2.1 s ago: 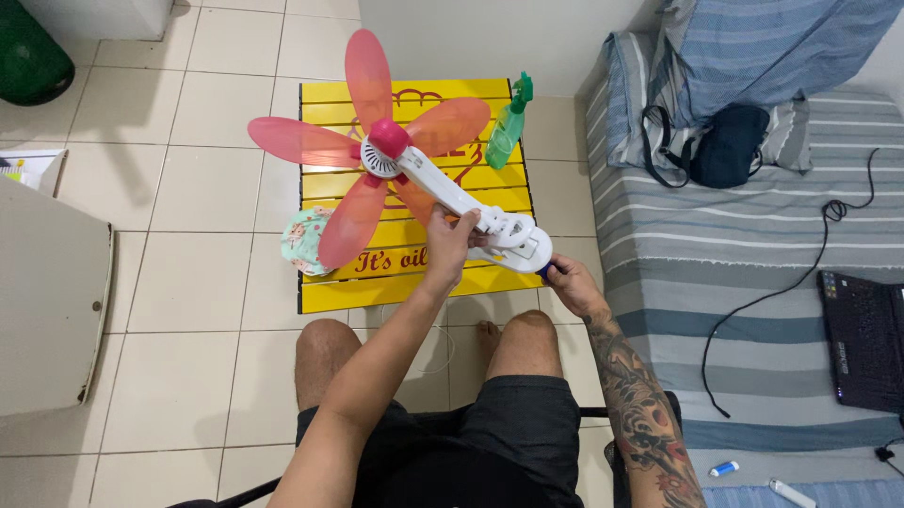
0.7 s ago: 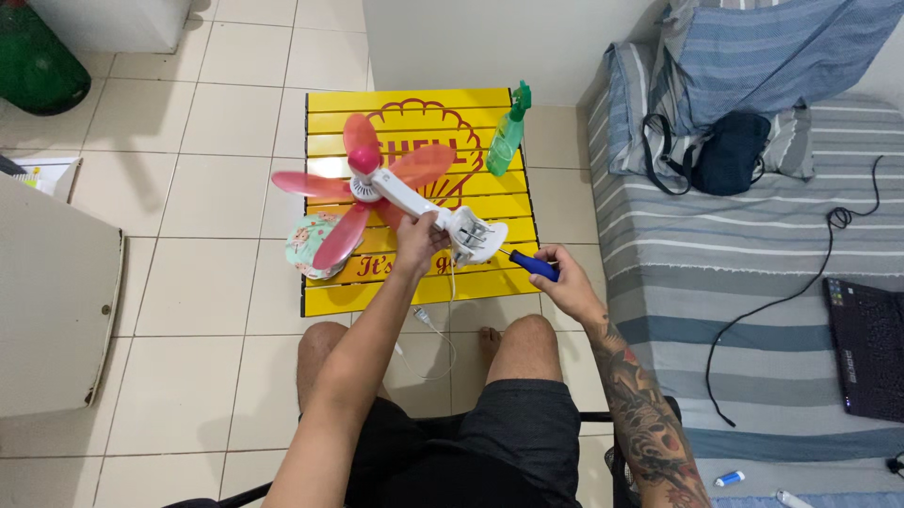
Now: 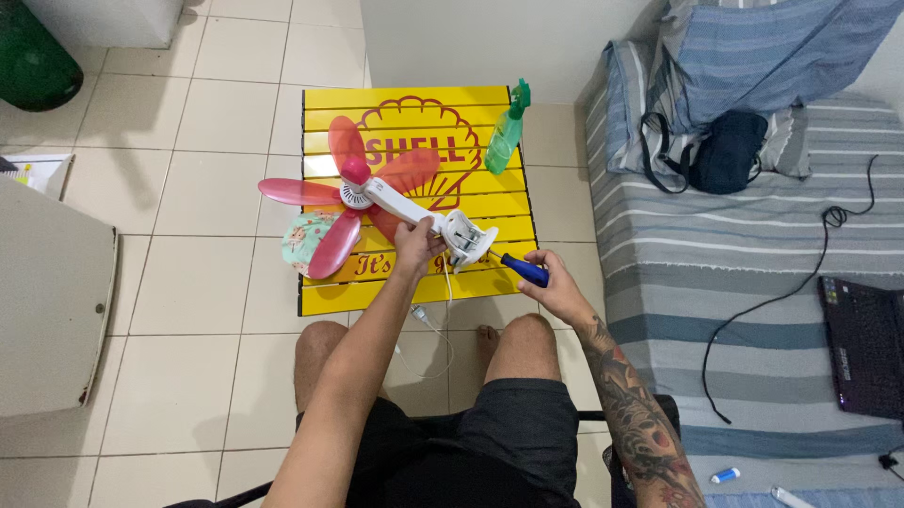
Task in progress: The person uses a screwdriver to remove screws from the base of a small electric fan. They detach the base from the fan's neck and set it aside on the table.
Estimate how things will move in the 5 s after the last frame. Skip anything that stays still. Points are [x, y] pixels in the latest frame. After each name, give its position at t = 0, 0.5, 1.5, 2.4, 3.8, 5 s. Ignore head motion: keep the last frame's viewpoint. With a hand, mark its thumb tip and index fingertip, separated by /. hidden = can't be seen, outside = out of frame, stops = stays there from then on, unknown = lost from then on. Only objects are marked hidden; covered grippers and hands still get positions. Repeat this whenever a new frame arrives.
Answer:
right hand: [521, 282]/[530, 259] [525, 274]/[535, 253] [537, 257]/[537, 255] [526, 270]/[529, 260] [526, 274]/[530, 262] [538, 251]/[530, 257]

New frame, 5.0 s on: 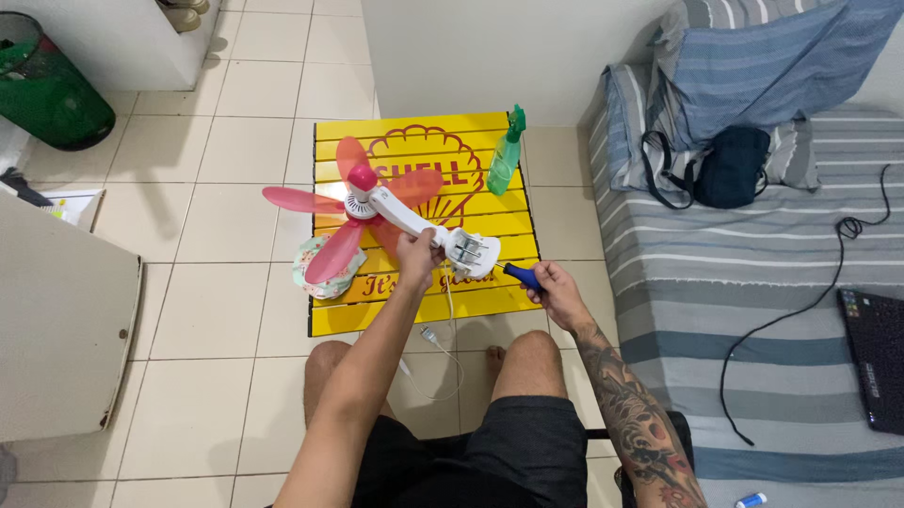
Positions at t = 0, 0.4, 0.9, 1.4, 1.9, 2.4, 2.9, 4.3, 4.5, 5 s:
white clip fan with pink blades: [388, 206] [397, 185] [404, 176] [416, 171] [420, 169] [422, 168] [412, 166] [386, 199] stops
blue-handled screwdriver: [518, 274] [532, 276] [538, 283] [546, 285] [546, 285] [544, 283] [546, 271] [519, 257] stops
left hand: [431, 228]/[425, 228] [448, 218]/[437, 215] [459, 212]/[447, 211] [475, 217]/[460, 212] [477, 217]/[462, 212] [476, 215]/[459, 212] [459, 210]/[444, 211] [425, 218]/[430, 216] stops
right hand: [541, 266]/[533, 271] [550, 267]/[538, 269] [552, 269]/[535, 266] [556, 267]/[539, 266] [559, 267]/[538, 266] [560, 267]/[538, 264] [565, 265]/[552, 264] [526, 269]/[538, 253] [522, 268]/[533, 249] [522, 279]/[540, 244]

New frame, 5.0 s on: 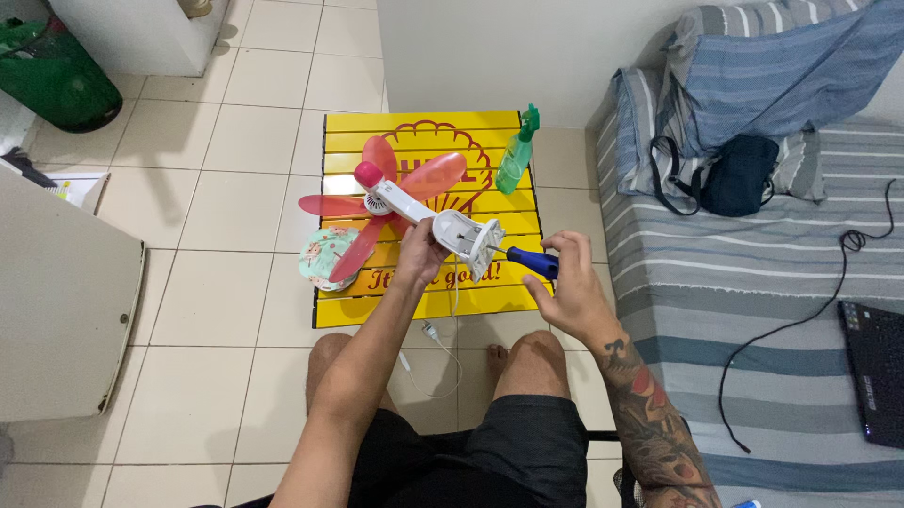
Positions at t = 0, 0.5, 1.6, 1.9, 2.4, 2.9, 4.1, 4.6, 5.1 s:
white clip fan with pink blades: [394, 196] [394, 197] [388, 198] [386, 187] [394, 176] [405, 178] [421, 177] [424, 181] [400, 179]
blue-handled screwdriver: [525, 258] [523, 260] [535, 270] [542, 272] [547, 282] stops
left hand: [432, 218]/[440, 216] [431, 219]/[435, 217] [430, 221]/[433, 219] [441, 217]/[434, 215] [460, 216]/[446, 212] [473, 222]/[453, 216] [476, 222]/[457, 214] [476, 222]/[455, 212] [463, 219]/[442, 214]
right hand: [531, 279]/[551, 245] [532, 275]/[547, 247] [559, 259]/[551, 266] [561, 263]/[550, 267] [550, 264]/[539, 271] [551, 263]/[541, 269] [554, 266]/[543, 272] [554, 267]/[542, 275] [563, 267]/[551, 273]

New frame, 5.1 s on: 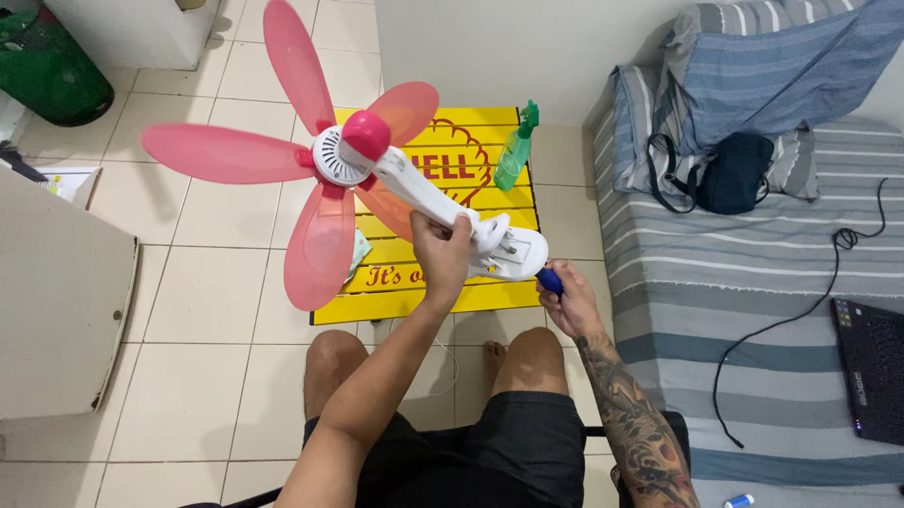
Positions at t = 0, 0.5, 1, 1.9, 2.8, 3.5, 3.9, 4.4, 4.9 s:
white clip fan with pink blades: [400, 175] [381, 184] [379, 195] [384, 207] [387, 213] stops
blue-handled screwdriver: [548, 279] [541, 272] [539, 274] [526, 281] stops
left hand: [462, 216]/[442, 210] [442, 213]/[431, 210] [431, 215]/[425, 213] [430, 223]/[427, 222] stops
right hand: [561, 264]/[550, 270] [568, 263]/[558, 268] [543, 287]/[554, 272] [532, 293]/[552, 269] [522, 304]/[548, 274] [523, 289]/[543, 270] stops

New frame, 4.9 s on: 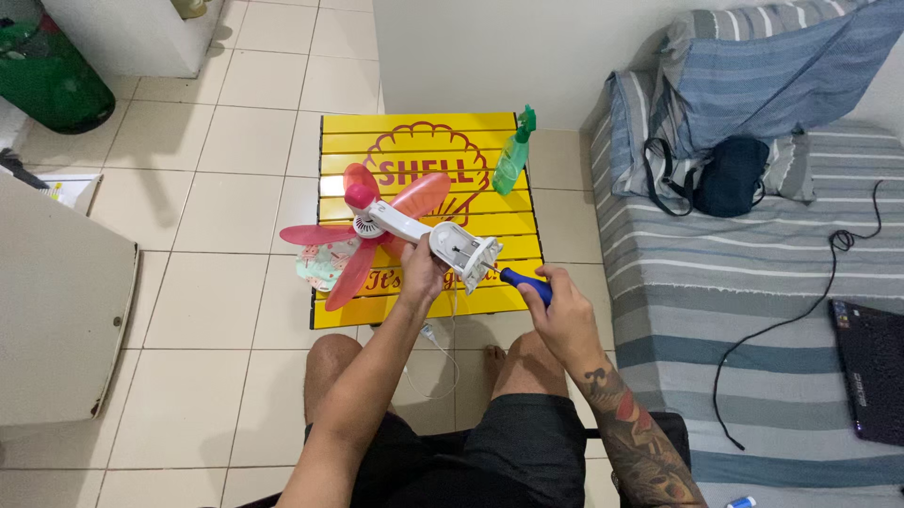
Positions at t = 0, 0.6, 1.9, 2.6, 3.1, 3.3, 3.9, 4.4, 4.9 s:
white clip fan with pink blades: [387, 217] [387, 216] [385, 211] [390, 214] [386, 215] [386, 215] [380, 193] [381, 199] [392, 194]
blue-handled screwdriver: [518, 281] [516, 284] [519, 288] [518, 288] [518, 285] [523, 284] [533, 287] [537, 295] [540, 297]
left hand: [429, 231]/[430, 229] [428, 229]/[430, 228] [427, 225]/[425, 225] [429, 239]/[429, 238] [431, 232]/[424, 227] [431, 228]/[425, 226] [451, 212]/[433, 209] [461, 222]/[437, 214] [465, 220]/[440, 209]
right hand: [522, 287]/[541, 270] [522, 303]/[540, 279] [521, 294]/[531, 284] [520, 299]/[531, 281] [520, 296]/[529, 280] [525, 293]/[532, 278] [546, 278]/[526, 277] stops

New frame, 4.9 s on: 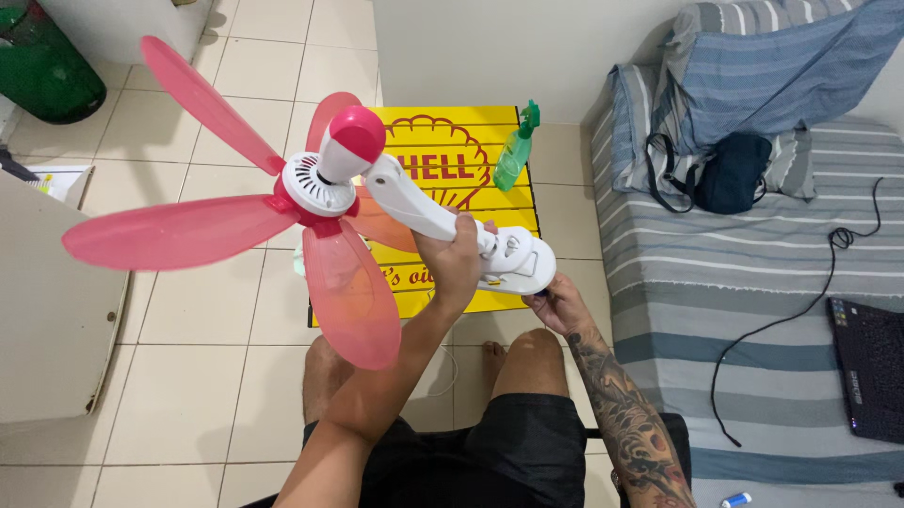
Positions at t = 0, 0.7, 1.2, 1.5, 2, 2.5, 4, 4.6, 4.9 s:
white clip fan with pink blades: [393, 190] [398, 187] [398, 191] [391, 189] [370, 186] [360, 190] [389, 203] stops
blue-handled screwdriver: [541, 294] [540, 295] [541, 295] [539, 293] [543, 286] [549, 282] [529, 273] [525, 268] [523, 269]
left hand: [467, 217]/[442, 206] [466, 217]/[442, 205] [466, 214]/[444, 204] [464, 215]/[445, 204] [449, 215]/[451, 210] [444, 214]/[418, 200] [428, 213]/[440, 215] [428, 207]/[448, 209] [428, 209]/[451, 210]
right hand: [544, 274]/[529, 272] [545, 275]/[527, 277] [549, 274]/[529, 280] [550, 273]/[529, 278] [559, 269]/[542, 274] [545, 288]/[543, 272] [525, 277]/[529, 265] stops

